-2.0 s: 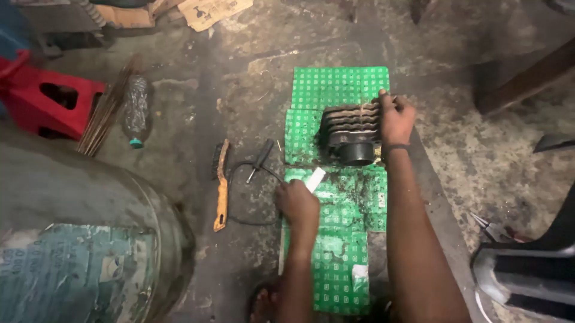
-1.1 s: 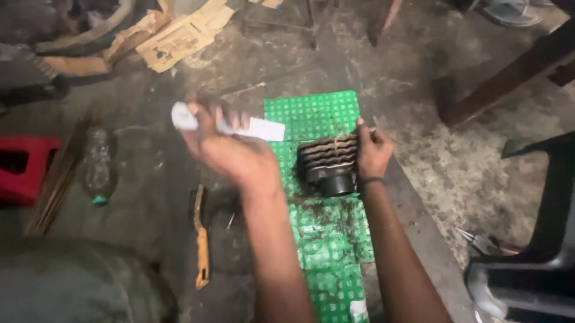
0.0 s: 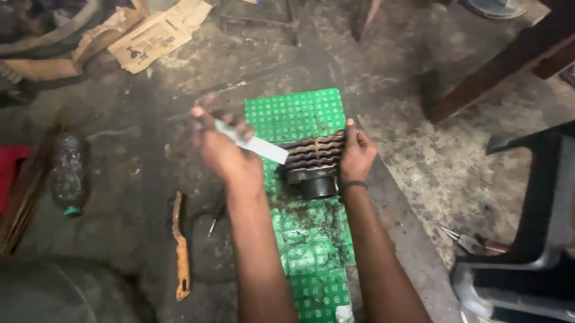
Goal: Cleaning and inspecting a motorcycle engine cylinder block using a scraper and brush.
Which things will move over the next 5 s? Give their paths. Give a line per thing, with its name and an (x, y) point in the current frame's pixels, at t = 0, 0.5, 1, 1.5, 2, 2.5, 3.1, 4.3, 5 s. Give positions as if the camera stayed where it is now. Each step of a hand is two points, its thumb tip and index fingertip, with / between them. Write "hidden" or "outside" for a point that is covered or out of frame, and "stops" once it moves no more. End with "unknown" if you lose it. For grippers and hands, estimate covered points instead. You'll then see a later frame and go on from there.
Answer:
flat metal scraper blade: (250, 143) (207, 159) (264, 130) (276, 123) (267, 130) (272, 137) (256, 136) (297, 133) (296, 133)
left hand: (188, 113)/(216, 104) (140, 148)/(177, 158) (232, 105)/(257, 119) (277, 96)/(285, 126) (244, 88)/(265, 89) (247, 104)/(270, 116) (222, 97)/(246, 117) (287, 110)/(296, 128) (291, 94)/(300, 113)
right hand: (352, 122)/(340, 137) (349, 125)/(343, 139) (349, 123)/(340, 139) (344, 123)/(340, 138) (341, 117)/(335, 133) (341, 117)/(335, 134) (342, 118)/(336, 133) (333, 119)/(330, 131) (338, 120)/(333, 134)

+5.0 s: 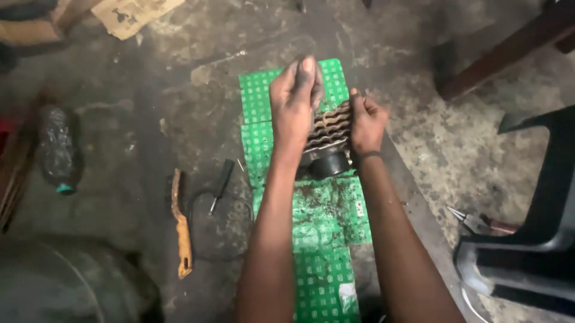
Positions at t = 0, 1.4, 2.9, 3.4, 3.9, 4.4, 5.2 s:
flat metal scraper blade: (312, 106) (296, 98) (292, 115) (315, 126) hidden hidden hidden
finned engine cylinder block: (325, 140) (323, 139) (323, 140) (328, 135) (337, 133) (333, 130) (333, 130)
left hand: (308, 61)/(317, 83) (276, 49)/(292, 72) (265, 86)/(294, 107) (302, 104)/(315, 126) (330, 93)/(329, 116) (315, 102)/(325, 120) (341, 83)/(343, 107)

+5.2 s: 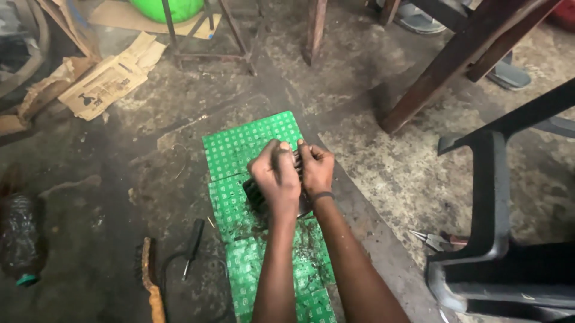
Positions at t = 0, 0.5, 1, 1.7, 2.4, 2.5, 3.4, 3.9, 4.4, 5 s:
flat metal scraper blade: hidden (258, 178) (264, 182) (268, 170) (259, 190) (256, 185) (246, 179) (266, 185) (242, 180) (261, 160)
finned engine cylinder block: (289, 179) (284, 183) (287, 185) (286, 188) (287, 187) (287, 187) (286, 189) (286, 187) (283, 189) (281, 189)
left hand: (283, 145)/(288, 162) (247, 163)/(263, 177) (253, 169)/(269, 180) (257, 151)/(268, 165) (261, 185)/(262, 179) (258, 183)/(260, 175) (251, 178)/(247, 168) (260, 189)/(264, 175) (245, 179)/(241, 177) (264, 161)/(259, 153)

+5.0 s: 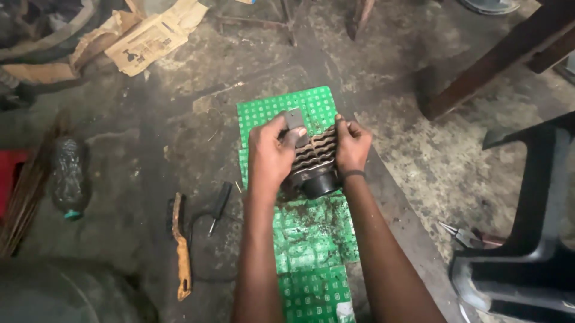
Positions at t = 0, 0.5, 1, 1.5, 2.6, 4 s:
flat metal scraper blade: (297, 129) (282, 122) (314, 127) (289, 124) (329, 135) (319, 117)
finned engine cylinder block: (313, 163) (309, 163) (315, 163) (317, 165) (327, 160) (314, 164)
left hand: (301, 131)/(296, 121) (286, 124)/(284, 113) (311, 129)/(311, 119) (292, 124)/(286, 112) (313, 147)/(316, 138) (319, 127)/(315, 116)

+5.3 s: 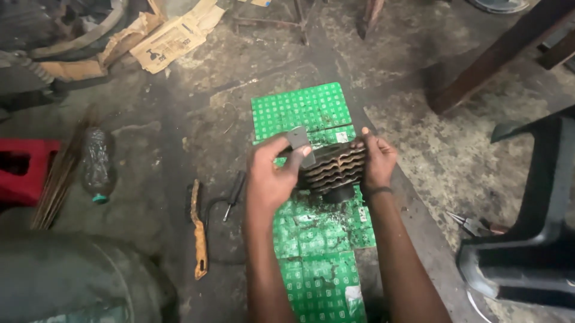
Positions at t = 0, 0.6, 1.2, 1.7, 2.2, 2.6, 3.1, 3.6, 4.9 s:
flat metal scraper blade: (302, 148) (286, 154) (308, 156) (344, 152) (339, 146) (307, 142) (318, 145) (323, 145) (324, 127)
finned engine cylinder block: (332, 170) (330, 168) (333, 163) (342, 161) (346, 161) (338, 165) (335, 160) (333, 156) (327, 153)
left hand: (307, 149)/(303, 137) (300, 156)/(302, 149) (307, 161)/(312, 152) (335, 152)/(335, 148) (343, 147)/(338, 143) (322, 149)/(308, 142) (323, 143)/(316, 138) (316, 157)/(322, 144) (319, 143)/(331, 122)
right hand: (366, 131)/(362, 145) (361, 127)/(356, 142) (367, 122)/(355, 134) (371, 120)/(354, 134) (374, 121)/(357, 136) (375, 123)/(360, 137) (368, 119)/(354, 133) (360, 115)/(348, 128) (356, 111)/(346, 127)

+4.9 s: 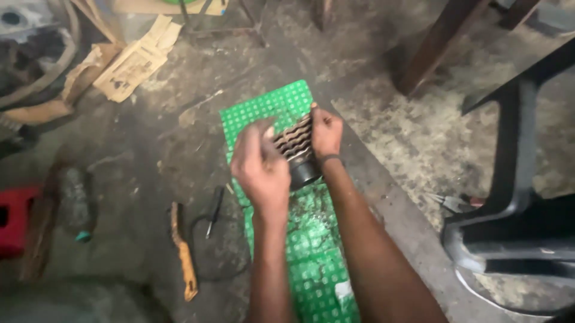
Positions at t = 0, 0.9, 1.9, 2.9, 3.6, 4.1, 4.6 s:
flat metal scraper blade: (268, 128) (279, 130) (297, 116) (274, 116) (299, 108) (286, 112) (285, 109)
finned engine cylinder block: (296, 151) (295, 147) (281, 153) (294, 151) (294, 155) (299, 150) (291, 154)
left hand: (267, 144)/(273, 122) (276, 138)/(279, 124) (303, 132)/(302, 127) (269, 117)/(259, 103) (289, 111)/(290, 86) (279, 119)/(275, 94) (284, 111)/(276, 88)

